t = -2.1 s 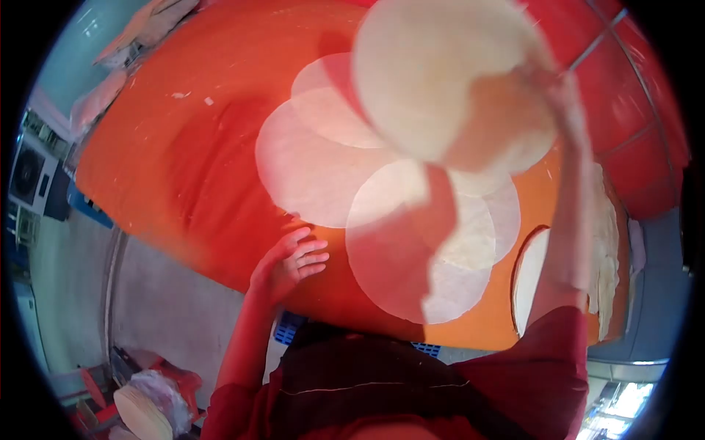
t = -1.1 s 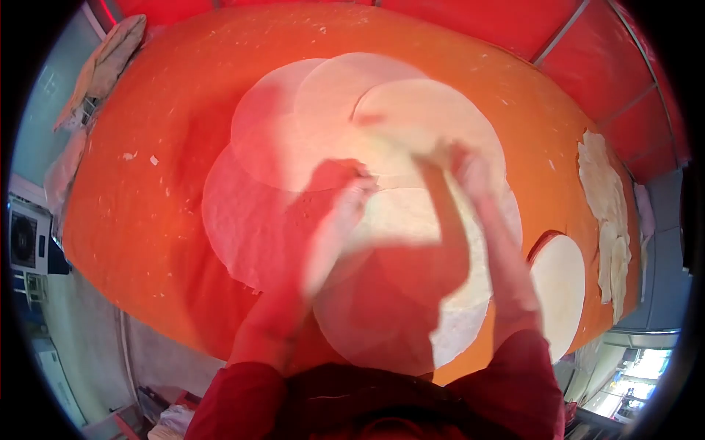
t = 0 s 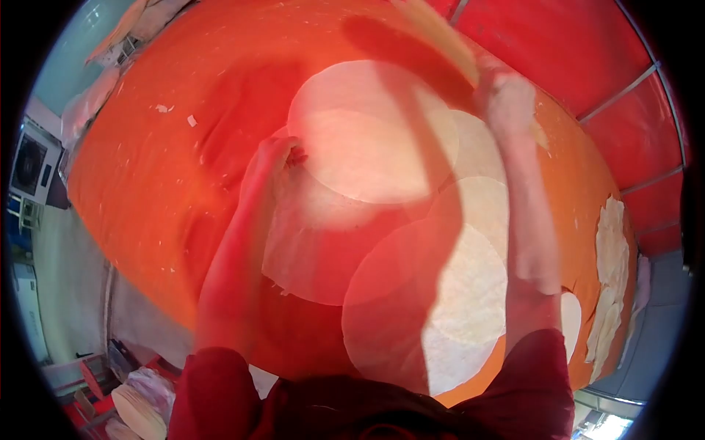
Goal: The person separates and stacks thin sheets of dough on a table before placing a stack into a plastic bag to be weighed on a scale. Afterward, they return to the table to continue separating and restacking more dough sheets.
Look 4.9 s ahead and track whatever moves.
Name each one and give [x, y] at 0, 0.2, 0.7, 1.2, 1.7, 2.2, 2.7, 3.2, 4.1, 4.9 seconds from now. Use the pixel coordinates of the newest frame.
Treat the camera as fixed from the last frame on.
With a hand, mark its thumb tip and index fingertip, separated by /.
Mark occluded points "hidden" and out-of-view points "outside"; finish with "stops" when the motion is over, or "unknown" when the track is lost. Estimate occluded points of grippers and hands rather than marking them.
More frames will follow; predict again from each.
stack of round dough sheets: [446, 44] [377, 103] [375, 121] [419, 74] [465, 268] [439, 340] [537, 280] [498, 282] [428, 154] [416, 89]
left hand: [301, 141]/[302, 142] [300, 143]/[300, 144] [305, 127]/[311, 136] [322, 194]/[329, 189] [353, 297]/[357, 287] [349, 334]/[392, 333] [387, 318]/[403, 322] [436, 320]/[448, 299] [227, 230]/[239, 233] [300, 235]/[330, 234]
right hand: [482, 79]/[475, 73] [383, 151]/[380, 141] [373, 164]/[370, 143] [481, 108]/[475, 96] [470, 337]/[468, 331] [417, 396]/[425, 380] [600, 323]/[585, 313] [466, 325]/[475, 312] [462, 226]/[447, 209] [539, 116]/[536, 105]

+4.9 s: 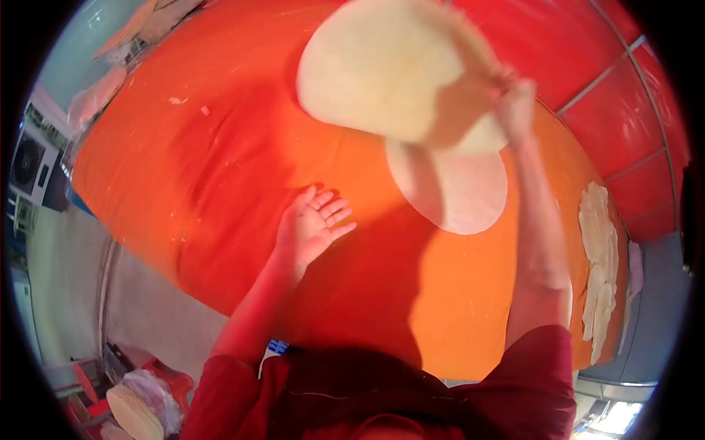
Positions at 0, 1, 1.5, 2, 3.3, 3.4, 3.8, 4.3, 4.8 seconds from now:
stack of round dough sheets: [399, 75] [453, 162] [501, 159] [450, 252] [420, 263] [421, 264] [409, 274] [407, 270] [388, 270]
left hand: [310, 187]/[334, 191] [398, 188]/[408, 169] [403, 187]/[405, 183] [400, 234]/[381, 220] [356, 249]/[350, 239] [357, 248]/[354, 240] [337, 231]/[326, 212] [331, 278]/[335, 272] [303, 262]/[303, 248]
right hand: [493, 87]/[489, 79] [412, 198]/[425, 182] [570, 175]/[564, 164] [517, 276]/[506, 268] [483, 281]/[487, 275] [485, 282]/[487, 276] [482, 293]/[479, 284] [474, 285]/[482, 274] [468, 290]/[473, 286]

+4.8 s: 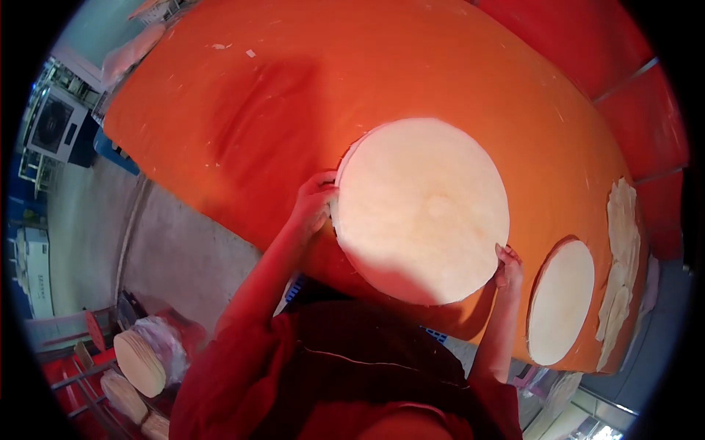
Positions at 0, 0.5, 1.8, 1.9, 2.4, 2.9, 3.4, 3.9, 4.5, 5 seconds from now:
stack of round dough sheets: [422, 210] [422, 211] [430, 211] [429, 210] [432, 218] [547, 272] [565, 315] [566, 314] [563, 308] [573, 313]
left hand: [339, 189]/[340, 176] [345, 176]/[350, 188] [352, 203]/[353, 195] [352, 198]/[352, 191] [337, 219]/[344, 210] [531, 262]/[527, 240] [550, 304]/[545, 296] [549, 276]/[544, 270] [568, 250]/[554, 247] [581, 264]/[575, 263]
right hand: [498, 248]/[502, 244] [499, 248]/[503, 244] [511, 240]/[509, 243] [510, 228]/[508, 228] [492, 236]/[492, 231] [565, 273]/[566, 268] [582, 327]/[581, 325] [588, 330]/[580, 331] [591, 324]/[583, 322] [591, 328]/[582, 323]

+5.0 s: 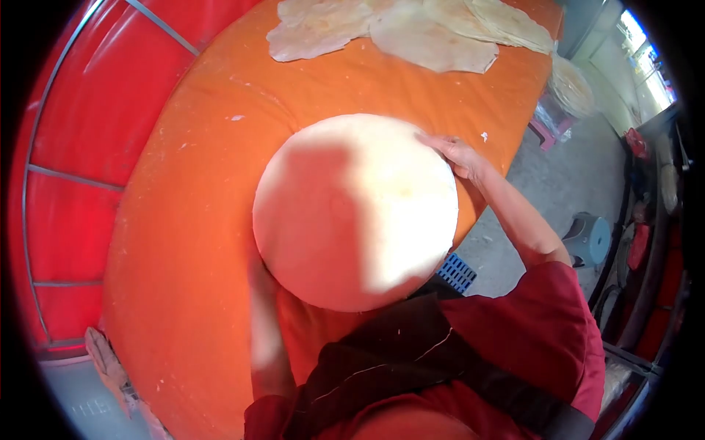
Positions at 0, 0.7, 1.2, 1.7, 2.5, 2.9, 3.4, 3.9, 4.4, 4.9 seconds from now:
stack of round dough sheets: [355, 211] [355, 207] [343, 218] [322, 237] [280, 286] [284, 283] [279, 304] [274, 313] [264, 329] [267, 339]
left hand: [249, 240]/[267, 221] [278, 238]/[272, 237] [295, 270]/[293, 249] [255, 271]/[262, 263] [234, 331]/[247, 317] [270, 346]/[263, 329] [226, 336]/[220, 326] [257, 363]/[259, 350] [243, 380]/[245, 369] [278, 405]/[275, 388]
right hand: [421, 135]/[414, 146] [411, 146]/[418, 141] [405, 156]/[411, 148] [405, 203]/[410, 183] [357, 204]/[353, 204] [303, 186]/[308, 184] [326, 252]/[337, 243] [324, 260]/[329, 247] [309, 232]/[318, 235] [213, 259]/[229, 243]

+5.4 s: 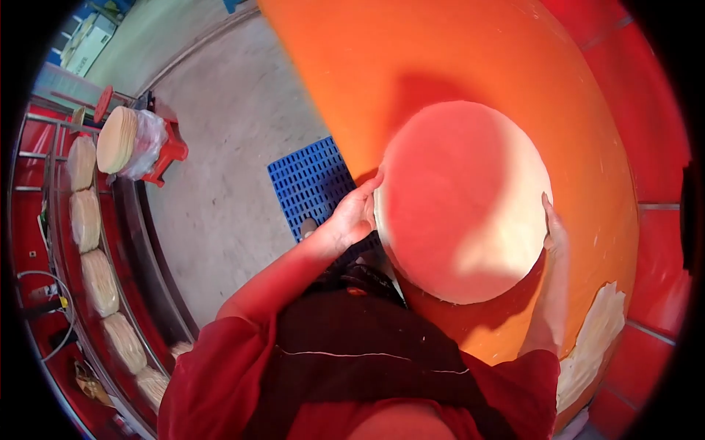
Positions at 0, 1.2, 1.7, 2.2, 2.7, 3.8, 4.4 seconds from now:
stack of round dough sheets: [463, 202] [436, 203] [438, 202] [436, 202] [436, 203] [434, 203] [417, 195]
left hand: [382, 175]/[394, 168] [337, 178]/[356, 173] [340, 195]/[353, 183] [336, 201]/[341, 192] [347, 198]/[350, 192] [359, 190]/[332, 168] [342, 169]/[342, 154]
right hand: [544, 193]/[534, 199] [526, 213]/[522, 215] [528, 193]/[518, 192] [525, 198]/[512, 193] [526, 199]/[515, 198] [514, 209]/[516, 210] [495, 229]/[493, 220]

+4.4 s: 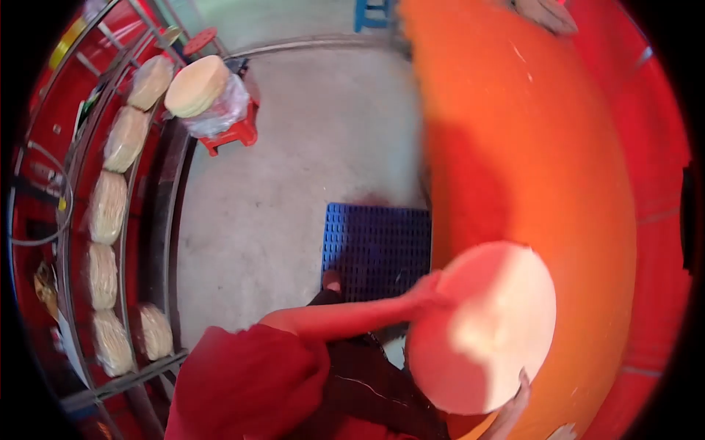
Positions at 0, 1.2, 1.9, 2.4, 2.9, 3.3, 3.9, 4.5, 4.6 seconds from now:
stack of round dough sheets: [481, 328] [288, 66] [180, 63] [194, 88] stops
clear plastic bag: [220, 110] [220, 110] [220, 110] [220, 110] [220, 110] [224, 92] hidden hidden hidden
left hand: [455, 298]/[456, 280] [239, 71]/[240, 70] [162, 72]/[165, 76] [188, 93]/[193, 98] [177, 106]/[186, 114] [191, 116]/[198, 122] [207, 116]/[214, 121] [224, 97]/[230, 104] [226, 94]/[233, 100]
right hand: [524, 374]/[522, 364] [319, 20]/[317, 29] [182, 34]/[183, 35] [191, 64]/[191, 66] [204, 47]/[205, 49] [230, 79]/[235, 80] [220, 60]/[222, 64] [228, 71]/[232, 73] [229, 73]/[232, 75]

